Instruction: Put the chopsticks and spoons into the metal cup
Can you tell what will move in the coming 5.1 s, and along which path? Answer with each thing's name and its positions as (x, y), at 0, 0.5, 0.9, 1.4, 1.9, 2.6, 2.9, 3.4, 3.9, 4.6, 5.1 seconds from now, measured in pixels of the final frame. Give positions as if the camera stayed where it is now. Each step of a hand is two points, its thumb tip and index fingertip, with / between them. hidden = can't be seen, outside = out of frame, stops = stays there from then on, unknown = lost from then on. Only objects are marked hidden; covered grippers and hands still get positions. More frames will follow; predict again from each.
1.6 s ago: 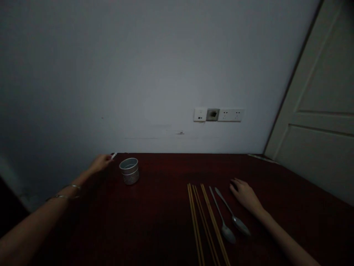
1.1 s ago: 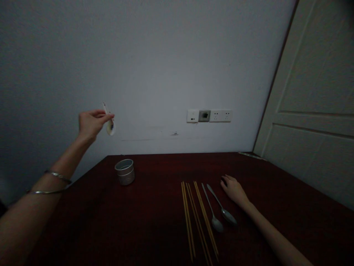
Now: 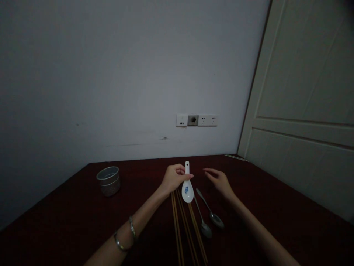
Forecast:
white ceramic spoon with blue flower: (188, 185) (193, 190) (215, 190) (214, 199) stops
left hand: (194, 176)/(187, 174) (199, 181)/(194, 178) (181, 169)/(182, 175) (174, 170)/(175, 176) (174, 171)/(175, 177) (173, 172)/(174, 178) (173, 173)/(174, 179) (173, 173)/(173, 179) (167, 155)/(166, 154) (107, 180)/(99, 161) (113, 179)/(100, 164)
right hand: (206, 173)/(203, 170) (193, 167)/(192, 167) (209, 173)/(208, 173) (207, 183)/(207, 186) (206, 184)/(205, 184) (207, 184)/(206, 184) (207, 184)/(206, 184) (207, 184)/(206, 184) (216, 180)/(215, 176) (214, 185)/(215, 181) (215, 184)/(215, 181)

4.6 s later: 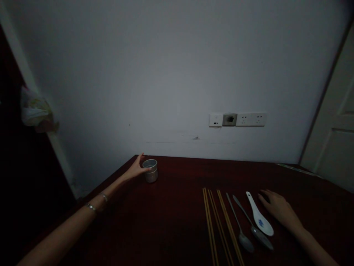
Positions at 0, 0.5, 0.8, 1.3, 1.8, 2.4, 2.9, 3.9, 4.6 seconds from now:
metal cup: (150, 171) (151, 170) (167, 163) (211, 167) (216, 170) stops
light wooden chopstick pair: (210, 228) (210, 228) (210, 228) (210, 228) (210, 228) (210, 228) (210, 228) (210, 228) (207, 209)
left hand: (150, 168)/(144, 153) (154, 168)/(145, 155) (170, 160)/(160, 148) (214, 165)/(201, 151) (221, 169)/(208, 153) (222, 171)/(209, 154) (215, 168)/(204, 154) (209, 201)/(204, 200) (207, 184)/(203, 187)
right hand: (258, 196)/(259, 192) (259, 195)/(259, 192) (260, 195)/(259, 191) (262, 194)/(260, 190) (261, 193)/(260, 190) (261, 193)/(260, 189) (261, 193)/(261, 190) (262, 195)/(260, 190) (264, 183)/(260, 178)

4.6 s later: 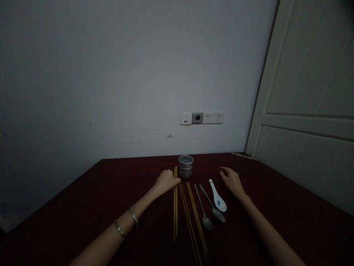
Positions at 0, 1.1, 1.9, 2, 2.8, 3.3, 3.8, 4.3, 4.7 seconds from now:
light wooden chopstick pair: (176, 203) (187, 163) (186, 164) (186, 164) (186, 160) (183, 133) (185, 144) (185, 150) (185, 151)
left hand: (177, 180)/(173, 183) (190, 155)/(186, 157) (191, 154)/(192, 157) (191, 154)/(192, 158) (190, 155)/(191, 158) (185, 125)/(184, 127) (187, 137)/(186, 139) (187, 144)/(186, 146) (186, 146)/(186, 147)
right hand: (221, 171)/(219, 167) (187, 141)/(186, 135) (186, 143)/(185, 134) (187, 143)/(185, 136) (186, 143)/(185, 134) (216, 130)/(214, 127) (217, 132)/(216, 132) stops

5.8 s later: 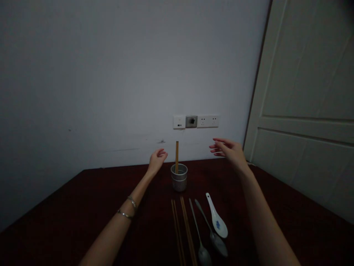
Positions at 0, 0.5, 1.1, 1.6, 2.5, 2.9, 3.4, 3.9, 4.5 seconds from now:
reddish-brown wooden chopstick pair: (179, 235) (179, 235) (179, 235) (184, 254) (177, 211) (178, 191) (176, 188) stops
left hand: (167, 153)/(165, 150) (171, 187)/(168, 191) (181, 214)/(173, 218) (178, 213)/(175, 212) (177, 177)/(173, 182) (179, 164)/(175, 166) (178, 162)/(174, 167) (174, 159)/(172, 156) (176, 162)/(174, 161)
right hand: (215, 142)/(213, 140) (212, 165)/(209, 163) (225, 193)/(223, 190) (225, 194)/(222, 189) (218, 187)/(215, 179) (180, 191)/(177, 178) (173, 185)/(173, 181) (172, 183)/(171, 177) (172, 184)/(176, 178)

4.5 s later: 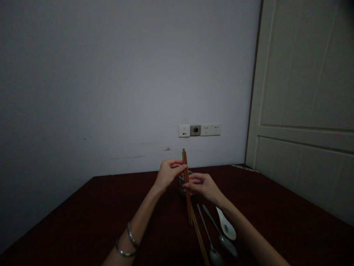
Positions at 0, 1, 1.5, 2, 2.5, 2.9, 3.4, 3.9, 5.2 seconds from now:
reddish-brown wooden chopstick pair: (188, 188) (187, 192) (188, 192) (188, 192) (187, 192) (188, 193) (189, 193) (189, 192) (189, 196)
left hand: (188, 166)/(185, 165) (191, 170)/(191, 169) (191, 170)/(190, 169) (190, 172)/(187, 170) (192, 172)/(190, 173) (193, 173)/(191, 173) (192, 174)/(193, 174) stops
right hand: (186, 186)/(187, 181) (189, 160)/(185, 153) (187, 162)/(185, 157) (188, 162)/(185, 157) (186, 163)/(184, 159) (186, 163)/(185, 159) stops

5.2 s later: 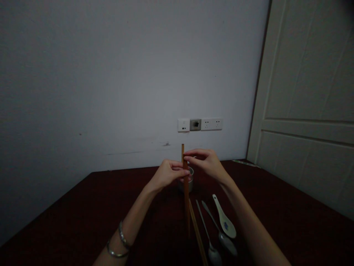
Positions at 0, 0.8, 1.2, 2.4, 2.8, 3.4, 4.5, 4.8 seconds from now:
reddish-brown wooden chopstick pair: (186, 194) (174, 159) (179, 148) hidden (181, 164) stops
left hand: (191, 173)/(192, 173) (174, 143)/(174, 142) (179, 129)/(179, 131) unknown
right hand: (186, 158)/(183, 156) (218, 146)/(216, 144) (234, 172)/(235, 173) (233, 175)/(232, 176) stops

